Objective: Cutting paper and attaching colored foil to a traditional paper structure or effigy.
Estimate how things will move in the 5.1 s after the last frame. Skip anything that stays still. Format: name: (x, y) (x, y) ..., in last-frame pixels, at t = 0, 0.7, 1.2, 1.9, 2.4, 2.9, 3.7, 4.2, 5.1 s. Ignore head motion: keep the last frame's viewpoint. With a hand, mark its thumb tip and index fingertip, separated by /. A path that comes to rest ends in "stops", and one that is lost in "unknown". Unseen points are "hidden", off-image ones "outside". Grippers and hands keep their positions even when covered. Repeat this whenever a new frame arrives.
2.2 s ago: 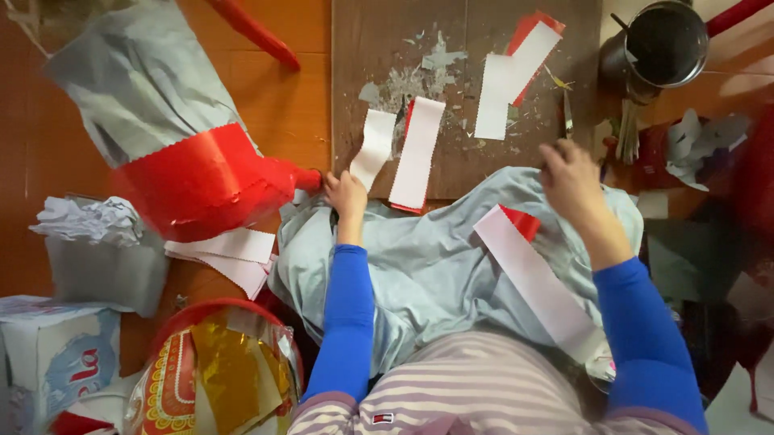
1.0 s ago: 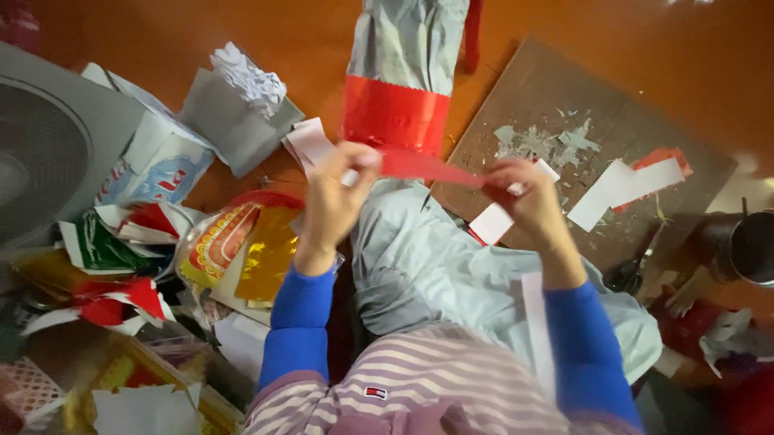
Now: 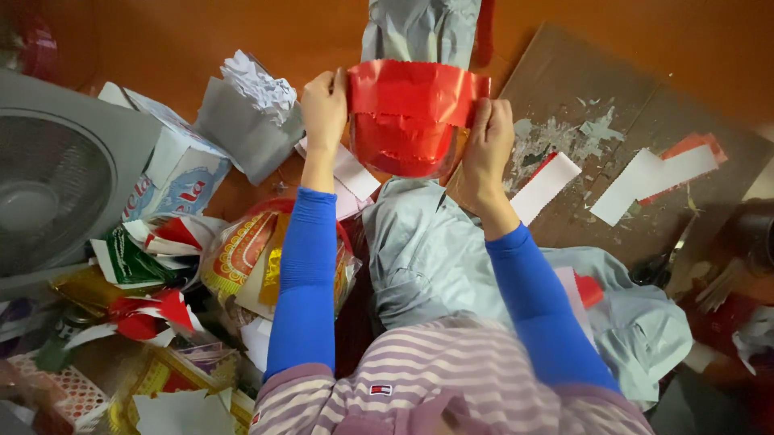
red paper strip with white back: (417, 91) (411, 92) (383, 85) stops
red paper strip with white back: hidden hidden hidden hidden hidden hidden (506, 190) (492, 190) (474, 183)
stack of red and white paper strips: (543, 188) (543, 188) (543, 188) (543, 188) (523, 185) (524, 191) (515, 182) stops
thin wooden glue stick: hidden hidden hidden hidden hidden hidden hidden outside (494, 176)
left hand: (338, 66)/(337, 88) (350, 82)/(359, 92) (331, 80)/(334, 62) (322, 101)/(331, 80) (452, 208)/(450, 198) (492, 219)/(486, 212) (487, 210)/(489, 203) (475, 208)/(483, 205) (459, 212)/(468, 207)
right hand: (485, 99)/(479, 111) (465, 104)/(456, 111) (468, 101)/(481, 71) (441, 118)/(451, 84) (483, 227)/(482, 217) (639, 265)/(631, 272) (742, 281)/(767, 273) (731, 272)/(725, 272) (507, 212)/(502, 194)

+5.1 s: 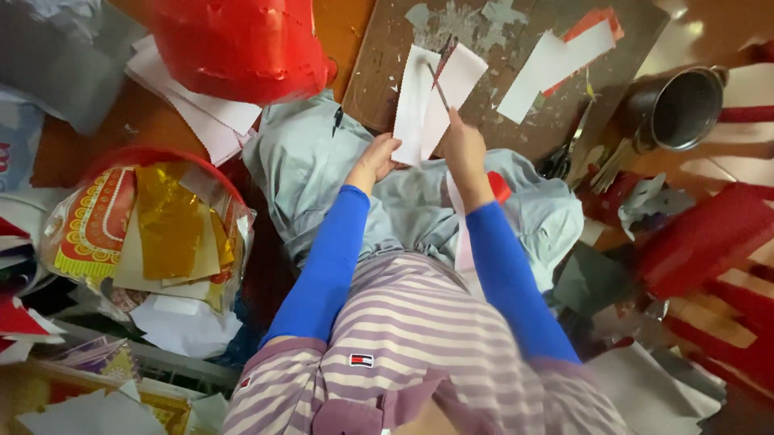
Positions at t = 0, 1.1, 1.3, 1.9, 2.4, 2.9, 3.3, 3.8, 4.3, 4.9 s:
red paper strip with white back: (415, 105) (416, 106) (417, 102) (421, 101) (414, 111) (432, 119) (456, 133) (352, 26) outside outside
thin wooden glue stick: (439, 88) (440, 179) (450, 117) (468, 78) (538, 113) (631, 159) (731, 208) stops
left hand: (401, 141)/(411, 135) (403, 131)/(414, 129) (405, 131)/(418, 130) (408, 131)/(419, 130) (404, 138)/(416, 135) (424, 135)/(433, 133) (438, 143)/(438, 124) (268, 47)/(260, 41) outside outside
right hand: (454, 134)/(447, 113) (459, 217)/(455, 204) (461, 170)/(459, 144) (461, 129)/(463, 100) (561, 110)/(576, 92) (593, 142)/(580, 139) (472, 140)/(471, 135) (429, 81)/(420, 62) outside outside

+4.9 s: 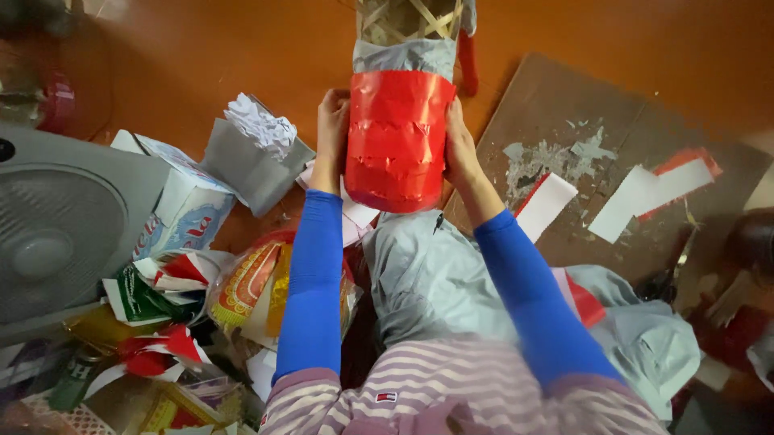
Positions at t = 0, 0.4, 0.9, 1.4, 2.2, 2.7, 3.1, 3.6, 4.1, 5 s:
red paper strip with white back: (402, 97) (395, 86) (401, 123) stops
left hand: (349, 94)/(351, 92) (334, 98)/(345, 74) (326, 101)/(355, 87) (346, 226)/(357, 223) (489, 247)/(495, 243) (483, 247)/(489, 244) (485, 248)/(490, 245) (488, 241)/(494, 239) (492, 247)/(497, 244) (498, 249)/(504, 247)
right hand: (455, 102)/(443, 85) (449, 112)/(456, 73) (444, 125)/(452, 92) (498, 252)/(498, 249) (536, 262)/(535, 258) (528, 268)/(530, 263) (529, 266)/(530, 263) (534, 254)/(540, 249) (536, 261)/(539, 257) (541, 266)/(542, 264)

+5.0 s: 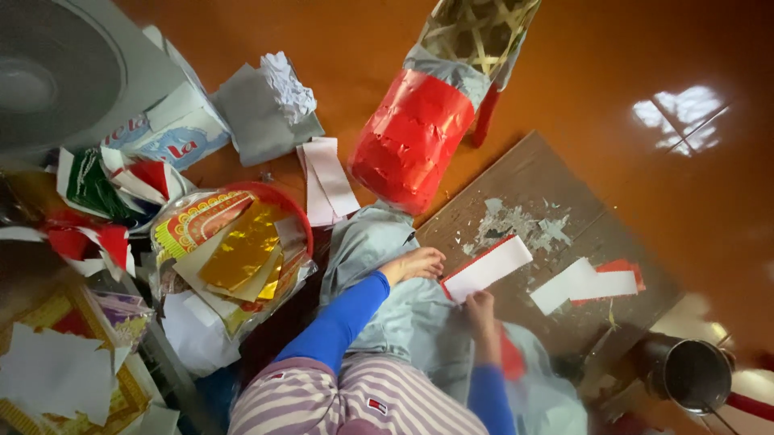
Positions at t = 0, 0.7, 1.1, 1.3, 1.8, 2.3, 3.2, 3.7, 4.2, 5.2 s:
stack of red and white paper strips: (486, 268) (486, 268) (486, 268) (486, 268) (486, 268) (486, 268) (486, 268) (486, 268) (486, 268) (486, 252)
left hand: (443, 258)/(448, 260) (443, 260)/(447, 263) (441, 262)/(445, 265) (442, 259)/(444, 262) (444, 257)/(447, 260) (442, 260)/(444, 263) (449, 260)/(452, 265) (447, 261)/(450, 265) (449, 264)/(450, 265) (457, 269)/(449, 249)
right hand: (468, 293)/(470, 292) (388, 342)/(390, 341) (365, 336)/(376, 342) (364, 317)/(376, 331) (371, 296)/(376, 328) (373, 301)/(370, 322) (389, 297)/(385, 318) (391, 293)/(386, 317) (393, 293)/(388, 317) (426, 319)/(423, 328)

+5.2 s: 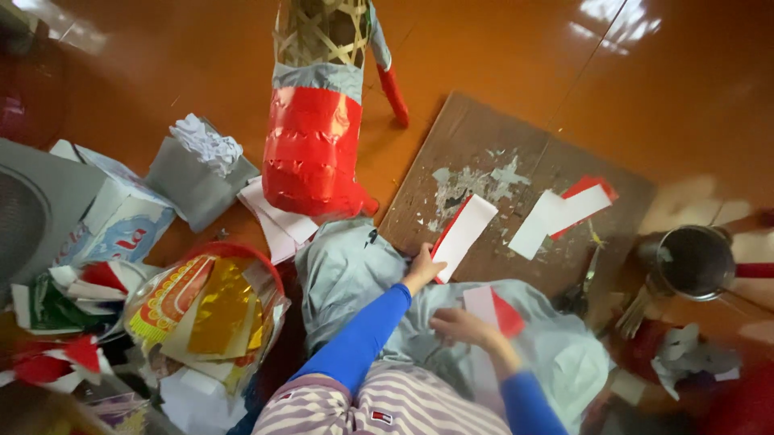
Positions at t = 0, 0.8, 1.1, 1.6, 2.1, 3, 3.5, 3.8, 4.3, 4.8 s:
red paper strip with white back: hidden hidden (476, 252) (474, 254) (465, 251) (441, 251) (436, 246) (436, 244) (427, 233) (428, 235)
stack of red and white paper strips: (462, 236) (462, 244) (465, 232) (461, 238) (452, 228) (529, 246) stops
left hand: (448, 259)/(434, 244) (452, 275)/(457, 261) (455, 280)/(468, 263) (454, 274)/(458, 270) (452, 266)/(453, 266) (440, 262)/(447, 261) (437, 260)/(440, 256) (436, 261)/(439, 259) (426, 249)/(430, 247) (426, 255)/(430, 250)
right hand: (430, 321)/(432, 331) (469, 260)/(455, 262) (468, 271)/(466, 261) (468, 276)/(466, 259) (466, 275)/(465, 261) (543, 270)/(562, 252) unknown

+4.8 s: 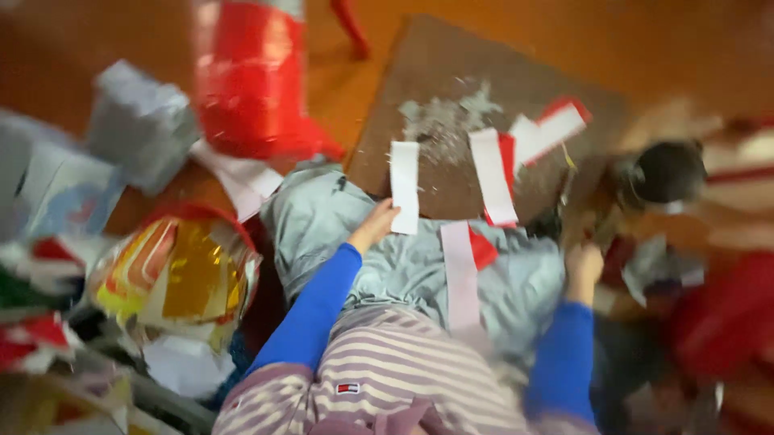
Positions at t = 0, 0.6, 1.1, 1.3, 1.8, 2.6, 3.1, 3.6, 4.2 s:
red paper strip with white back: (404, 187) (426, 193) (418, 198) (409, 201) (412, 203) (421, 198) (436, 190) (432, 188) (432, 182)
thin wooden glue stick: hidden hidden hidden hidden (659, 217) (652, 211) (561, 205) (460, 200) (457, 159)
left hand: (404, 208)/(409, 203) (418, 212)/(425, 208) (412, 215)/(416, 211) (404, 220)/(408, 214) (417, 222)/(417, 216) (424, 218)/(428, 202) (442, 207)/(451, 199) (435, 210)/(439, 195) (428, 208)/(431, 199)
right hand: (577, 242)/(581, 249) (645, 222)/(654, 201) (723, 220)/(732, 203) (718, 228)/(716, 228) (659, 235)/(666, 234) (641, 215)/(634, 223) (565, 225)/(567, 227) (491, 220)/(491, 214) (454, 197)/(461, 187)

